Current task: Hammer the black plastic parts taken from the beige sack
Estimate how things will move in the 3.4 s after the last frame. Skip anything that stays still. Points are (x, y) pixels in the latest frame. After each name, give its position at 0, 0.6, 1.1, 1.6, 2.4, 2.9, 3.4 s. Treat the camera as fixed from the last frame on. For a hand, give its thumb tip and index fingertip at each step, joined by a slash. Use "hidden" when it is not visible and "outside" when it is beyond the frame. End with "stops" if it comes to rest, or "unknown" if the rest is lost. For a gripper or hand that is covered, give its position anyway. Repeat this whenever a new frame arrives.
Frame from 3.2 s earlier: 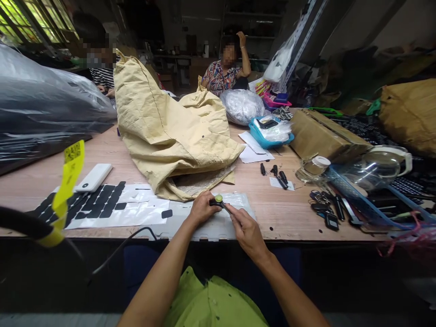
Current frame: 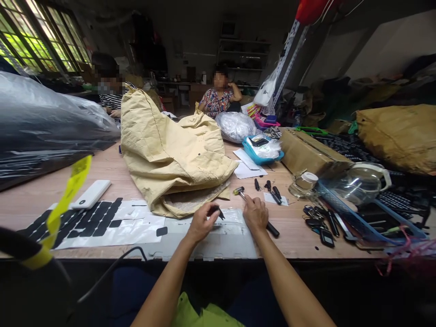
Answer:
small hammer with black handle: (258, 213) (258, 212) (257, 212) (257, 212) (258, 212) (258, 211) (235, 240)
black plastic part: (217, 212) (215, 220) stops
left hand: (216, 212)/(218, 209) (213, 224)/(214, 217) (213, 224)/(214, 220) stops
right hand: (247, 203)/(244, 196) (247, 203)/(244, 196) (247, 203)/(244, 196) (247, 203)/(244, 196) (247, 203)/(244, 196) (249, 203)/(245, 198) (232, 236)/(222, 223)

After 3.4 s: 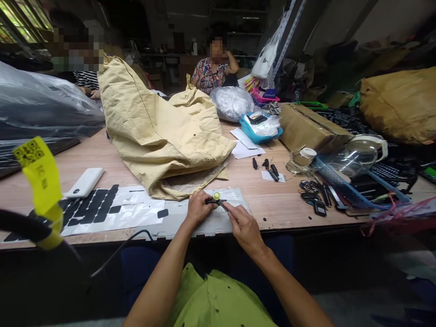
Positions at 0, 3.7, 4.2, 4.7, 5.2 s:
small hammer with black handle: (234, 217) (259, 192) stops
beige cloth sack: (167, 136) (167, 136) (169, 139) (167, 131) (164, 144)
right hand: (231, 213)/(221, 203) (249, 184)/(248, 180) stops

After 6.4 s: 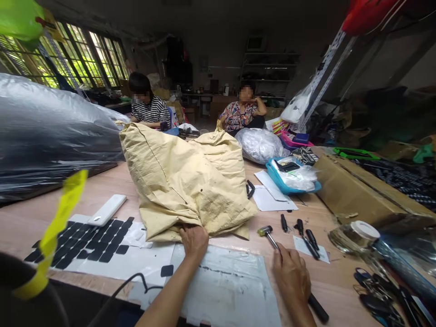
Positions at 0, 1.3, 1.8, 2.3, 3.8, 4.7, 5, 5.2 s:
beige cloth sack: (191, 182) (200, 189) (198, 189) hidden (187, 170) (184, 174) (184, 174) (184, 170)
right hand: (279, 251)/(274, 245) (126, 136)/(131, 128) (182, 120)/(182, 125) unknown

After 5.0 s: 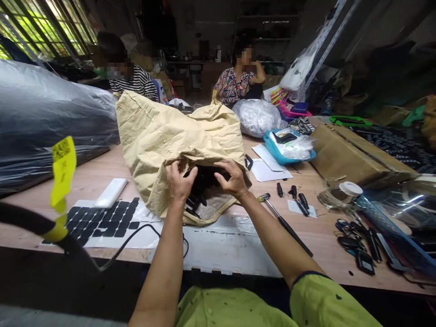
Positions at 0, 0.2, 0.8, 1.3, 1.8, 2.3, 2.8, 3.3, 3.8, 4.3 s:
small hammer with black handle: (286, 225) (286, 225) (286, 225) (286, 225) (284, 222) (284, 222) (288, 227) (260, 266) (255, 268) (260, 257)
black plastic part: hidden hidden hidden hidden hidden (211, 208) (224, 231) stops
left hand: (191, 166)/(182, 161) (185, 173)/(175, 159) (184, 188)/(172, 176) (191, 193)/(175, 177) (205, 207)/(201, 205) (210, 212)/(212, 209) (224, 236)/(225, 229) (226, 234)/(227, 228) stops
right hand: (215, 174)/(210, 164) (212, 168)/(207, 153) (208, 151)/(207, 141) (246, 187)/(246, 173) (273, 215)/(272, 209) (273, 212)/(272, 207) (278, 214)/(274, 212) (253, 258)/(245, 238) (250, 258)/(241, 237) (256, 246)/(246, 228)

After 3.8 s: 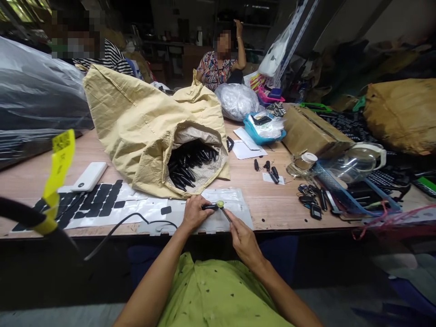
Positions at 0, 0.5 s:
small hammer with black handle: (234, 226) (238, 218)
right hand: (231, 224)/(224, 208) (236, 214)/(228, 201)

